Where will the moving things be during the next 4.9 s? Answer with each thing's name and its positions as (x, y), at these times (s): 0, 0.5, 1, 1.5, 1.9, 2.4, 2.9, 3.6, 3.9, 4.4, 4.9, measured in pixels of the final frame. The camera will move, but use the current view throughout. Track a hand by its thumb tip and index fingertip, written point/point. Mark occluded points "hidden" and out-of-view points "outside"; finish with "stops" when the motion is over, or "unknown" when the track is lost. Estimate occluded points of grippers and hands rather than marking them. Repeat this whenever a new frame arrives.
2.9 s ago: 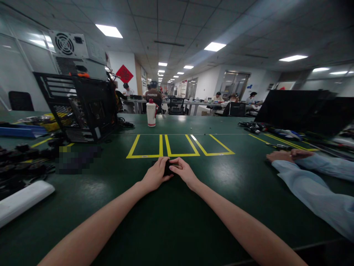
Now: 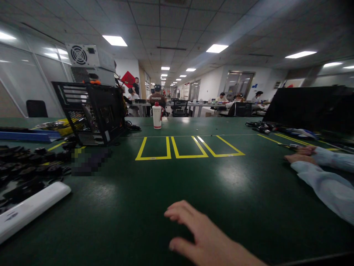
small black device: hidden hidden (135, 193) (168, 159) (168, 160) (168, 160) (171, 163) stops
right hand: (168, 250)/(160, 219) (208, 177)/(204, 174) (182, 170)/(177, 169) (179, 159)/(178, 155) (171, 158)/(170, 155) (170, 157)/(170, 155) (173, 159)/(172, 158) stops

